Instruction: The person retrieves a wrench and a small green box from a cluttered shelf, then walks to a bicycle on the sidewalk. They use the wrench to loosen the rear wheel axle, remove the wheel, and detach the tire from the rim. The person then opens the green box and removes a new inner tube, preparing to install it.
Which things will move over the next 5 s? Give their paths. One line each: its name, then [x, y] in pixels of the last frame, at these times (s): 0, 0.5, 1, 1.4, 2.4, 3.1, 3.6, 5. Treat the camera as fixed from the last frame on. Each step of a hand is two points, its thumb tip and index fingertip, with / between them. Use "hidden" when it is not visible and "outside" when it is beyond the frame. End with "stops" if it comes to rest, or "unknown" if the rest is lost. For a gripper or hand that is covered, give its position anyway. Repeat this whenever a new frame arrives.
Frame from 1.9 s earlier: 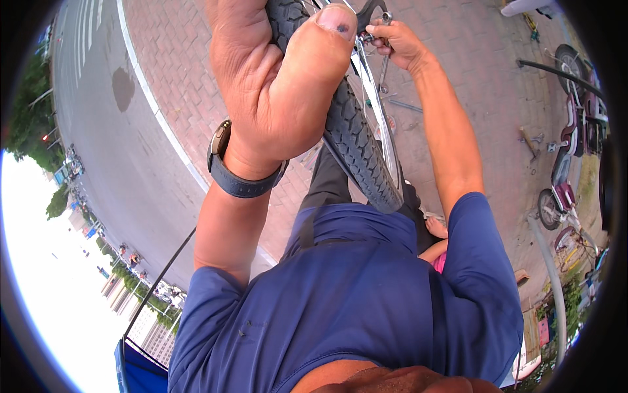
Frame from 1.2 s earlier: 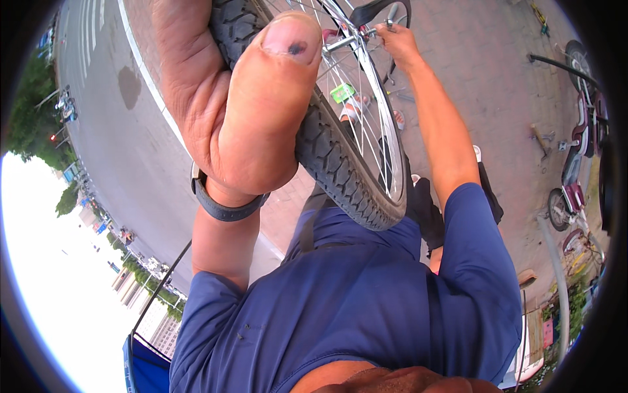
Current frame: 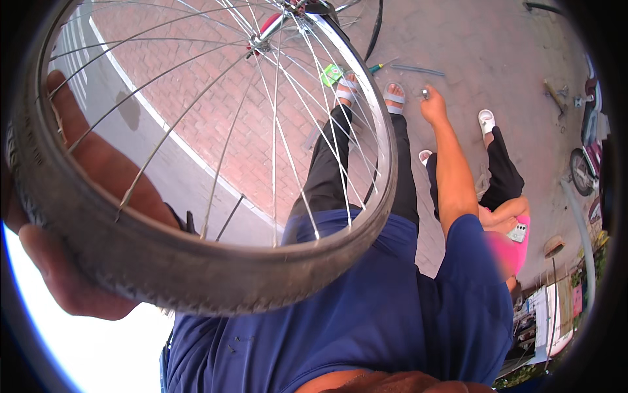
spoked bicycle wheel with tire: [235, 113] [248, 122] [196, 229] [212, 137] [280, 57] stops
silver socket wrench: [425, 93] [444, 109] [443, 77] [444, 78] stops
right hand: [423, 97]/[425, 86] [438, 112]/[446, 107] [433, 106]/[441, 90] [405, 79]/[410, 50] [412, 43]/[413, 26] outside outside [394, 1]/outside

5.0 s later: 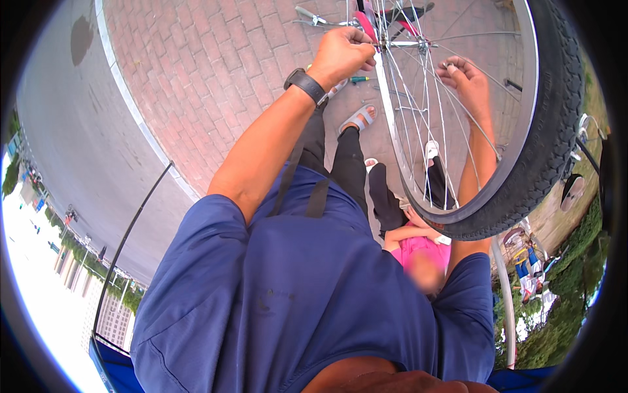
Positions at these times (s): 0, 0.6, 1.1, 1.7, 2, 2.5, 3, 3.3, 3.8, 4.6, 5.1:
spoked bicycle wheel with tire: [466, 98] [466, 98] [466, 98] [466, 98] [466, 98] [438, 113] [448, 86] [472, 121] [492, 224] [451, 239] [478, 264]
red bicycle: [366, 20] [366, 20] [366, 20] [366, 20] [366, 20] outside outside outside outside outside [399, 8]
loose black tire: [379, 42] [379, 42] [379, 42] [379, 42] [379, 42] [379, 42] [379, 42] [379, 42] [379, 42] [365, 38] [403, 52]
left hand: [374, 48]/[372, 46] [361, 104]/[362, 101] [373, 165]/[375, 157] [345, 152]/[343, 145] [319, 126]/[318, 114] [343, 33]/[347, 35] [373, 22]/[378, 30] [377, 22]/[376, 28] [358, 28]/[359, 35] [377, 20]/[372, 18] [467, 81]/[463, 73]
right hand: [451, 66]/[446, 60] [434, 127]/[429, 121] [380, 148]/[375, 145] [384, 126]/[382, 123] [400, 135]/[404, 131] [469, 206]/[491, 153] [477, 153]/[485, 147] [505, 225]/[524, 185] [478, 392]/[524, 350] [438, 391]/[466, 366] [437, 350]/[454, 335]

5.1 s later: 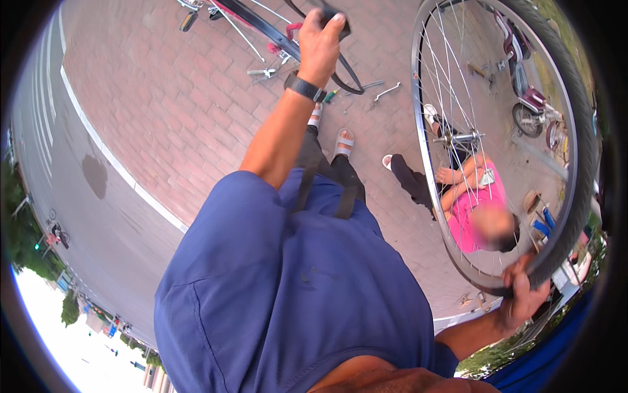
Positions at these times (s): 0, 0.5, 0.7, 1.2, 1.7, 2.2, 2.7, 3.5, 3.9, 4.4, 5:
spoked bicycle wheel with tire: [491, 142] [458, 160] [438, 158] [382, 140] [294, 132] [221, 128] [232, 147] [253, 142] [261, 144] [259, 150] [271, 167]
loose black tire: [334, 49] [378, 44] stops
small wooden folding stool: hidden hidden [348, 183] [348, 183] [294, 171] [277, 172] hidden hidden hidden [303, 213] hidden
left hand: [341, 19]/[339, 18] [341, 40]/[340, 35] [300, 115]/[298, 114] [325, 167]/[321, 162] [300, 185]/[294, 181] [283, 184]/[280, 178] [316, 153]/[314, 147] [327, 179]/[327, 176] [318, 170]/[316, 168] [243, 148]/[244, 142] [247, 170]/[251, 161]
right hand: [522, 275]/[534, 246] [480, 208]/[485, 198] [455, 193]/[456, 188] [396, 163]/[393, 152] [321, 159]/[317, 142] [229, 140]/[220, 133] [234, 167]/[228, 162] [261, 174]/[252, 167] [268, 177]/[265, 172] [262, 177]/[260, 169] [264, 189]/[261, 178]

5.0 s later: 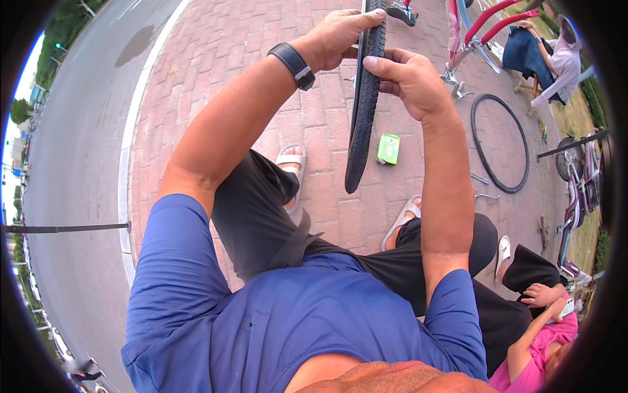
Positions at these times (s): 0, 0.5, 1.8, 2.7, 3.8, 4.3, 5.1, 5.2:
spoked bicycle wheel with tire: [366, 93] [361, 82] [368, 92] [358, 89] [366, 88] [363, 79] [355, 85] [353, 86]
left hand: [379, 16]/[381, 30] outside/[365, 12] outside outside/[373, 2] outside outside outside outside
right hand: [369, 59]/[367, 59] [398, 47]/[369, 34] [429, 68]/[398, 34] [425, 57]/[375, 25] [447, 110]/[387, 62] [431, 6]/outside [428, 71]/[373, 33] [429, 92]/[372, 51]

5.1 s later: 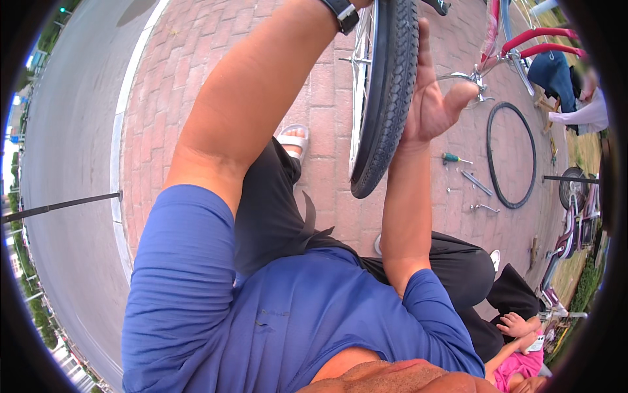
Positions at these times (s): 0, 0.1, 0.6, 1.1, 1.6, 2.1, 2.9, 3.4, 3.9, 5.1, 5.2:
spoked bicycle wheel with tire: [383, 84] [380, 84] [389, 90] [374, 84] [362, 82] [387, 98] [366, 90] [380, 109] [371, 106] [371, 102] [369, 94]
left hand: outside outside outside outside outside outside outside outside outside/[436, 0] outside outside
right hand: [477, 93]/[419, 27] [469, 116]/[413, 48] [490, 127]/[441, 68] [481, 38]/outside [439, 127]/[390, 94] [507, 53]/outside [444, 135]/[401, 113] [502, 57]/[457, 3] [487, 41]/outside [490, 69]/[452, 29] [488, 46]/[450, 3]

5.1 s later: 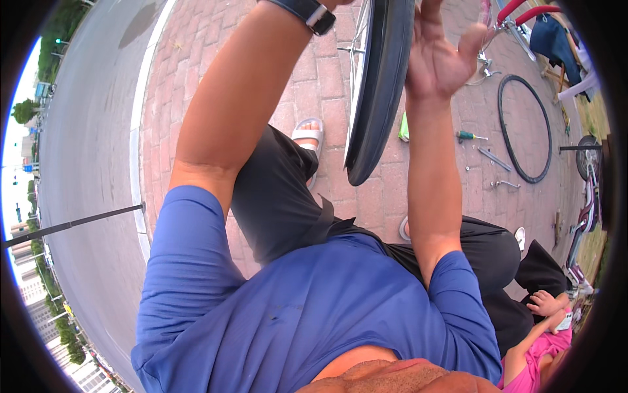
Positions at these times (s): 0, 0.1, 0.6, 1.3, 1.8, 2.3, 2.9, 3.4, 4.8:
spoked bicycle wheel with tire: [378, 79] [374, 72] [372, 73] [356, 72] [339, 81] [368, 91] [355, 85] [341, 91] [334, 83]
left hand: outside outside outside outside outside outside outside outside [250, 83]/[253, 82]
right hand: [486, 33]/outside [479, 11]/outside [466, 20]/outside [430, 92]/[389, 108] [394, 119]/[370, 147] [462, 78]/[403, 68] [442, 72]/[389, 78] [389, 110]/[368, 111] [377, 128]/[402, 129]

